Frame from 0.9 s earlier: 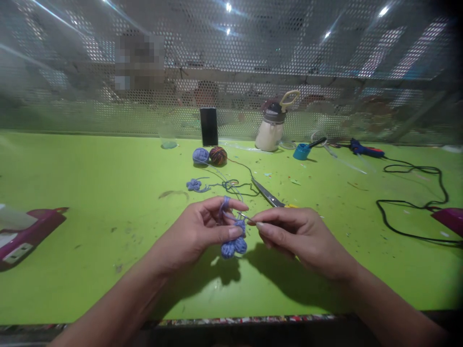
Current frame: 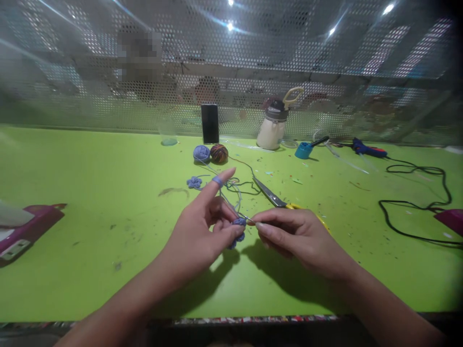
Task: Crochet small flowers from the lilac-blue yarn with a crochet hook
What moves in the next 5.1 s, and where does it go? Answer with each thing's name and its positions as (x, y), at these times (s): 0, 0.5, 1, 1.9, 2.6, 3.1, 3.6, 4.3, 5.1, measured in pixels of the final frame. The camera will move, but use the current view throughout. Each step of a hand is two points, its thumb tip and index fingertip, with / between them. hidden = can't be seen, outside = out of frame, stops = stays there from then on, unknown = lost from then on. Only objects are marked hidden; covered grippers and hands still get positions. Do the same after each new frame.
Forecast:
lilac-blue crocheted flower: (237, 234) (237, 233) (237, 231) (236, 238) (241, 228) (238, 220) (241, 228) (241, 229) (247, 227)
metal crochet hook with green handle: (252, 222) (251, 217) (256, 217) (258, 216) (246, 209) (244, 207) (248, 209) (251, 208) (257, 205)
left hand: (246, 225)/(230, 170) (237, 222)/(245, 175) (247, 223)/(216, 170) (248, 227)/(249, 200) (253, 237)/(250, 188) (242, 231)/(241, 186) (243, 231)/(245, 192) (244, 234)/(248, 200) (247, 230)/(252, 203)
right hand: (256, 228)/(247, 228) (251, 219)/(245, 221) (259, 221)/(256, 224) (259, 222)/(256, 225) (247, 220)/(247, 225) (242, 213)/(248, 221) (245, 216)/(251, 223) (247, 214)/(252, 225) (251, 211)/(264, 225)

